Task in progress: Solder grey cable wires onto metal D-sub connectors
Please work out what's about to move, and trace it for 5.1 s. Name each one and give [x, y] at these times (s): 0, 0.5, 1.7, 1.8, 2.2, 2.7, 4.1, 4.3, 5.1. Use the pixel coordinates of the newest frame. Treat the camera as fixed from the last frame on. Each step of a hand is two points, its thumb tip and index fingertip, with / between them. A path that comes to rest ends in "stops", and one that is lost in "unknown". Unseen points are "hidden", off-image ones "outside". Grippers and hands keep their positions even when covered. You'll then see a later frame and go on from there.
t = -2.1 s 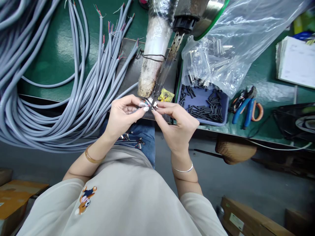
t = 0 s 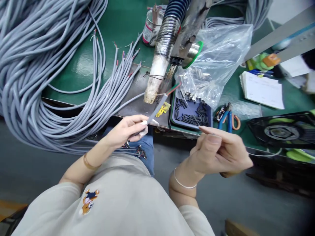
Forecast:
grey cable with stripped coloured wires: [153, 117] [154, 129] [146, 124] stops
thin silver solder wire: [193, 117] [169, 100] [164, 109] stops
left hand: [147, 125]/[150, 126] [156, 135]/[155, 133] [148, 128]/[148, 127] [148, 128]/[150, 127] [149, 128]/[146, 128] [150, 128]/[146, 128] [151, 127]/[147, 127] [153, 128]/[146, 126] [153, 130]/[147, 129]
right hand: [204, 131]/[197, 125] [167, 121]/[166, 123] [153, 125]/[150, 125] [153, 125]/[150, 125] [152, 124]/[150, 125] [152, 124]/[151, 125] [152, 124]/[153, 128] [152, 123]/[152, 126] [154, 124]/[153, 125]

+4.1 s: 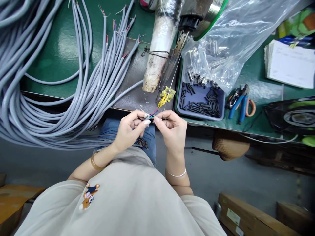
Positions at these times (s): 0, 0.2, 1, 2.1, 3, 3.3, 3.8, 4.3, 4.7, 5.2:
grey cable with stripped coloured wires: [146, 118] [146, 117] [146, 119] [146, 119] [145, 118] [144, 117] [144, 118] [144, 119] [143, 118] [151, 179]
thin silver solder wire: [167, 97] [168, 97] [168, 98] [168, 98] [167, 100] [168, 99] [169, 100] [168, 100] [171, 100] [199, 95]
left hand: [152, 121]/[147, 120] [154, 122]/[146, 120] [154, 124]/[147, 123] [151, 122]/[150, 121] [149, 118]/[145, 121] [149, 118]/[144, 120] [149, 119]/[145, 123] [149, 120]/[143, 123] [148, 119]/[144, 122] [156, 179]/[157, 189]
right hand: [153, 117]/[154, 121] [153, 115]/[154, 118] [155, 117]/[154, 118] [155, 117]/[155, 119] [152, 120]/[151, 127] [153, 118]/[151, 120] [150, 122]/[149, 127] [153, 122]/[148, 117] [178, 119]/[182, 109] [197, 118]/[197, 109]

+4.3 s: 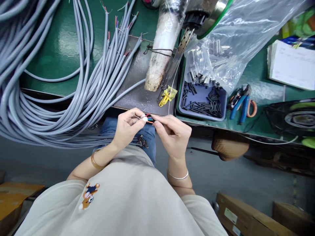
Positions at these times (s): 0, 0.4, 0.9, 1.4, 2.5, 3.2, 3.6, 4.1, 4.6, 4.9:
grey cable with stripped coloured wires: [145, 118] [145, 117] [153, 179] [130, 117] [136, 116] [137, 117] [143, 118] [158, 138] [152, 131] [146, 117]
metal D-sub connector: hidden hidden hidden hidden hidden [255, 96] [229, 103] [168, 133] [159, 128] [153, 116]
thin silver solder wire: [170, 100] [173, 99] [202, 94] hidden hidden hidden [190, 76] [180, 97] [173, 94] [171, 95]
left hand: [150, 119]/[145, 122] [150, 118]/[145, 121] [157, 178]/[158, 188] [133, 119]/[127, 119] [139, 118]/[133, 119] [141, 119]/[134, 120] [147, 120]/[141, 121] [164, 141]/[161, 141] [157, 132]/[154, 132] [150, 119]/[146, 119]
right hand: [154, 122]/[149, 117] [180, 118]/[184, 108] [199, 118]/[199, 108] [225, 74]/[223, 71] outside [249, 93]/[252, 98] [243, 102]/[243, 113] [169, 134]/[179, 138] [166, 126]/[170, 129] [160, 129]/[160, 129]

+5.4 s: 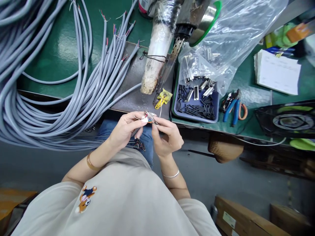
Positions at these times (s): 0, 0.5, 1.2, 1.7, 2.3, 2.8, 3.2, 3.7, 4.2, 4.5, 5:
grey cable with stripped coloured wires: [144, 119] [145, 113] [147, 108] [146, 108] [148, 108] [147, 107] [147, 109] [144, 112] [147, 107] stops
metal D-sub connector: [151, 118] [155, 111] [157, 106] [156, 108] [157, 106] [157, 106] [156, 109] [154, 111] [155, 106] stops
thin silver solder wire: [162, 101] [167, 92] [169, 87] [168, 89] [167, 87] [166, 88] [167, 89] [180, 100] [169, 87] stops
left hand: [149, 121]/[145, 121] [150, 116]/[146, 118] [152, 110]/[147, 112] [152, 111]/[147, 112] [153, 110]/[149, 111] [152, 108]/[149, 111] [152, 112]/[149, 115] [150, 115]/[145, 116] [150, 111]/[147, 112] stops
right hand: [153, 125]/[155, 127] [160, 120]/[160, 121] [159, 114]/[160, 116] [158, 116]/[158, 119] [158, 115]/[160, 119] [156, 113]/[157, 115] [157, 115]/[158, 120] [192, 125]/[202, 118] [157, 115]/[158, 119] [158, 114]/[158, 115] [157, 113]/[158, 115]

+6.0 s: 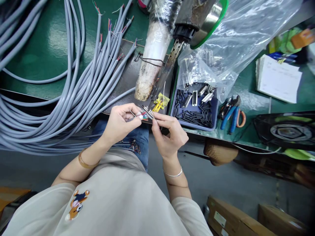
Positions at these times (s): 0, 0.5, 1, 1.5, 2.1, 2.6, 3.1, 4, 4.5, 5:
metal D-sub connector: [149, 113] [149, 111] [149, 111] [150, 113] [151, 120] [147, 116] [149, 110] stops
thin silver solder wire: [164, 92] [164, 92] [163, 92] [162, 94] [179, 109] [167, 93] [169, 90] stops
left hand: [145, 119]/[140, 119] [146, 115]/[140, 117] [145, 114]/[141, 116] [145, 116]/[142, 117] [146, 123]/[140, 122] [146, 121]/[139, 121] [146, 115]/[140, 114] [148, 115]/[140, 115] [148, 114]/[140, 115] [150, 111]/[140, 114]
right hand: [153, 121]/[153, 124] [151, 121]/[152, 123] [150, 120]/[151, 124] [150, 122]/[152, 127] [196, 139]/[200, 133] [152, 124]/[152, 127] [151, 120]/[151, 124] [150, 122]/[150, 126] [151, 120]/[151, 123] [149, 120]/[149, 121]

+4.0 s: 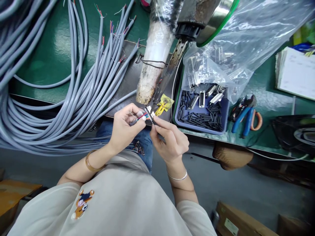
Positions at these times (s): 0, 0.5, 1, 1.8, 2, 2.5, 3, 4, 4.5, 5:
grey cable with stripped coloured wires: [142, 116] [141, 115] [143, 113] [139, 119] [141, 118] [143, 112] [142, 112] [145, 126] [144, 127] [143, 128]
metal D-sub connector: [150, 115] [150, 113] [151, 113] [151, 118] [149, 117] [151, 112] [151, 115] [155, 125] [154, 126] [153, 123]
thin silver solder wire: [173, 92] [172, 91] [172, 91] [173, 93] [171, 92] [172, 90] [169, 92] [173, 93] [170, 98] [172, 116]
left hand: [150, 118]/[142, 118] [150, 117]/[142, 118] [152, 114]/[142, 117] [145, 122]/[141, 121] [149, 122]/[142, 120] [150, 117]/[142, 115] [150, 116]/[141, 116] [151, 131]/[148, 129] [149, 136]/[144, 131] [149, 135]/[144, 133]
right hand: [152, 125]/[152, 129] [154, 124]/[153, 126] [152, 123]/[151, 125] [163, 129]/[166, 127] [155, 126]/[155, 130] [155, 122]/[156, 127] [153, 124]/[154, 129] [158, 122]/[161, 125] [157, 135]/[157, 139] [190, 152]/[197, 146]

